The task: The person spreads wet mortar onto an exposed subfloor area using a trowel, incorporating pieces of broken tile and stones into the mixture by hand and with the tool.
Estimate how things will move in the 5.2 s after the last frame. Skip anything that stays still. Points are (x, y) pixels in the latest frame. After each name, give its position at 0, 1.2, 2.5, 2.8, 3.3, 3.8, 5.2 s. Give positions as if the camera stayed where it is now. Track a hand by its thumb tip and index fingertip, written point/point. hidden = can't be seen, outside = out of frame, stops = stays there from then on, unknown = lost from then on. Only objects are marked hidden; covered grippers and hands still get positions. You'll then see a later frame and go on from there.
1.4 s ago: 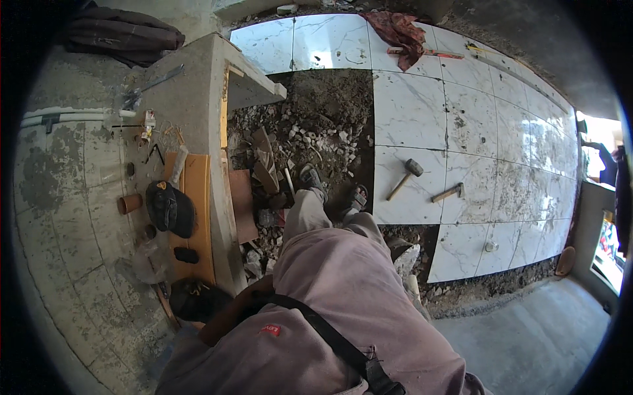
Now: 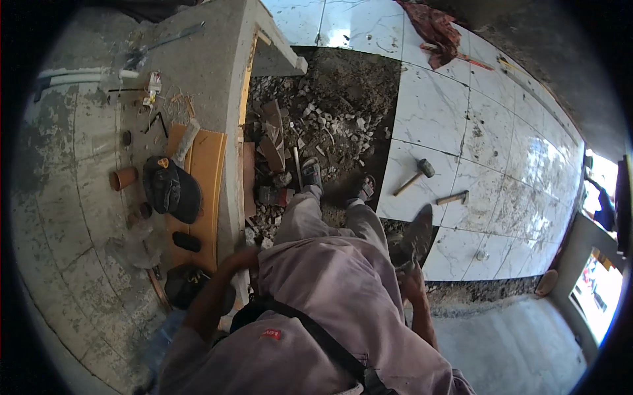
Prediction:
steel trowel with wooden handle: (419, 240) (375, 103) (362, 123) (368, 128) (361, 131) (367, 129) (328, 120)
left hand: (266, 265)/(269, 259) (341, 153)/(340, 144) (337, 184)/(346, 177) (339, 190)/(347, 179) (339, 190)/(349, 178) (339, 189)/(349, 177) (338, 182)/(346, 170)
right hand: (395, 263)/(397, 260) (387, 123)/(389, 116) (377, 139)/(378, 129) (379, 142)/(381, 133) (375, 146)/(374, 138) (370, 147)/(372, 144) (337, 130)/(334, 133)

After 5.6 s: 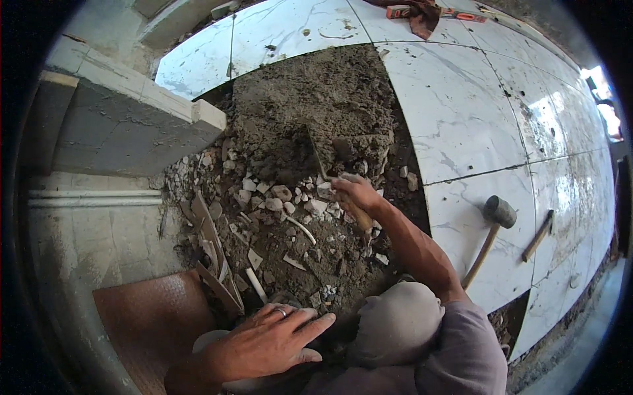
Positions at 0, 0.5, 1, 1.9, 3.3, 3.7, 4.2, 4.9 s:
steel trowel with wooden handle: (320, 166) (328, 162) (344, 134) (326, 131) (339, 117) (299, 157) (399, 144) (384, 89)
left hand: (319, 362)/(329, 320) (313, 386)/(328, 343) (322, 370)/(332, 326) (310, 385)/(326, 347) (319, 384)/(338, 346) (317, 384)/(337, 348) (317, 394)/(337, 357) (319, 387)/(340, 348)
right hand: (336, 183)/(332, 189) (342, 181)/(339, 186) (360, 149)/(355, 159) (336, 155)/(340, 156) (344, 151)/(348, 153) (312, 182)/(321, 168) (395, 184)/(399, 185) (398, 105)/(406, 111)

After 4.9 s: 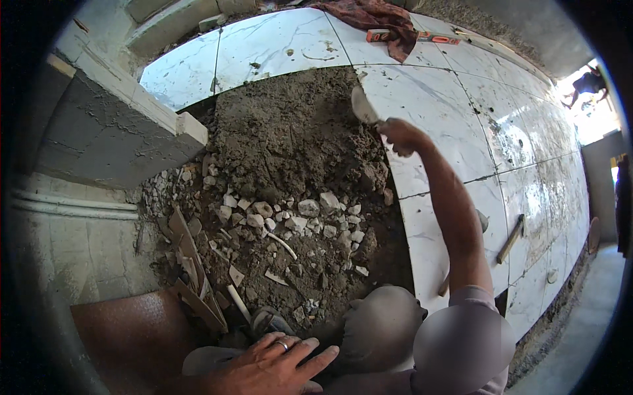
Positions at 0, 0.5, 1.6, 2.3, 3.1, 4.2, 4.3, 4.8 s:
steel trowel with wooden handle: (365, 110) (381, 124) (395, 178) (403, 207) (376, 162) (304, 128) (297, 165) (345, 75)
left hand: (324, 391)/(340, 350) (328, 381)/(342, 338) (328, 388)/(343, 344) (323, 391)/(341, 348) outside/(346, 353) (305, 379)/(327, 350) (306, 378)/(329, 349) (301, 386)/(322, 346)
right hand: (378, 125)/(385, 130) (401, 139)/(408, 143) (427, 194)/(429, 195) (424, 231)/(427, 222) (398, 192)/(403, 184) (329, 155)/(331, 147) (328, 170)/(331, 162) (346, 106)/(351, 92)

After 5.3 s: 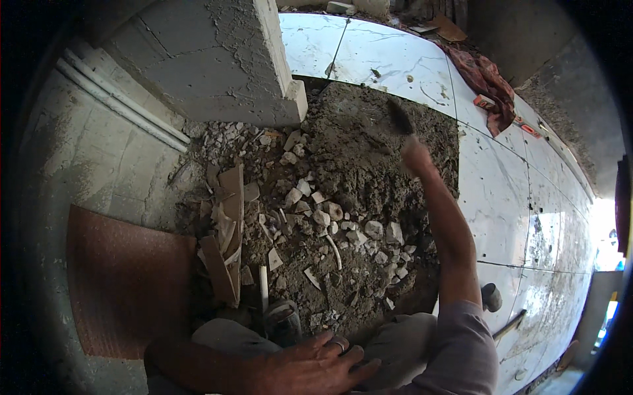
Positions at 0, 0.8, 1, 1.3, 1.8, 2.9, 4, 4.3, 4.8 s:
steel trowel with wooden handle: (402, 121) (378, 144) (373, 168) (362, 152) (365, 189) (362, 179) (316, 198) (347, 156) (299, 191)
left hand: (341, 388)/(373, 363) outside/(370, 366) (341, 394)/(374, 366) (346, 391)/(379, 369) outside/(386, 373) outside/(385, 375) outside/(384, 378) outside/(379, 377) outside/(382, 379)
right hand: (399, 159)/(404, 153) (392, 185)/(390, 168) (377, 212)/(375, 194) (377, 194)/(374, 178) (373, 232)/(374, 214) (359, 233)/(362, 219) (329, 236)/(331, 221) (354, 196)/(358, 185) (337, 222)/(330, 201)

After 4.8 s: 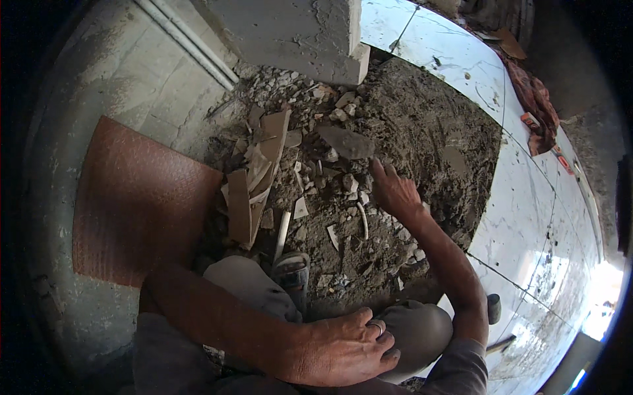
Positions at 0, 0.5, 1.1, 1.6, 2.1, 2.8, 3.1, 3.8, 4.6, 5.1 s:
steel trowel with wooden handle: (351, 145) (357, 177) (348, 171) (369, 174) (321, 148) (368, 190) (473, 186) (476, 192) (422, 173) (404, 165)
left hand: (364, 367)/(392, 350) (362, 371)/(387, 352) (359, 363)/(385, 346) (359, 370)/(393, 356) (352, 367)/(384, 353) (355, 375)/(395, 356) (351, 384)/(393, 357) (348, 376)/(392, 355) (353, 384)/(397, 357) (345, 385)/(388, 361)
right hand: (380, 186)/(379, 163) (398, 207)/(391, 184) (391, 190)/(380, 173) (391, 215)/(392, 196) (350, 150)/(353, 141) (383, 223)/(385, 206) (448, 217)/(453, 216) (458, 216)/(463, 214) (411, 213)/(420, 213) (381, 210)/(387, 209)

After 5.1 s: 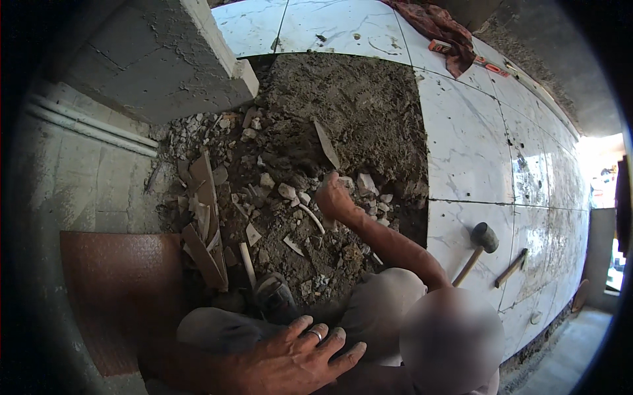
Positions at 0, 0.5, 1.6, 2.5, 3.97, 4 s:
steel trowel with wooden handle: (328, 149) (299, 155) (415, 167) (328, 162) (381, 138) (377, 145)
left hand: (338, 382)/(369, 346) (346, 378)/(373, 342) (353, 379)/(382, 341) (354, 372)/(382, 331) (323, 292)/(342, 254) (322, 282)/(341, 244)
right hand: (326, 200)/(332, 197) (314, 191)/(316, 181) (405, 193)/(404, 192) (350, 197)/(355, 183) (404, 167)/(403, 156) (406, 177)/(405, 167)

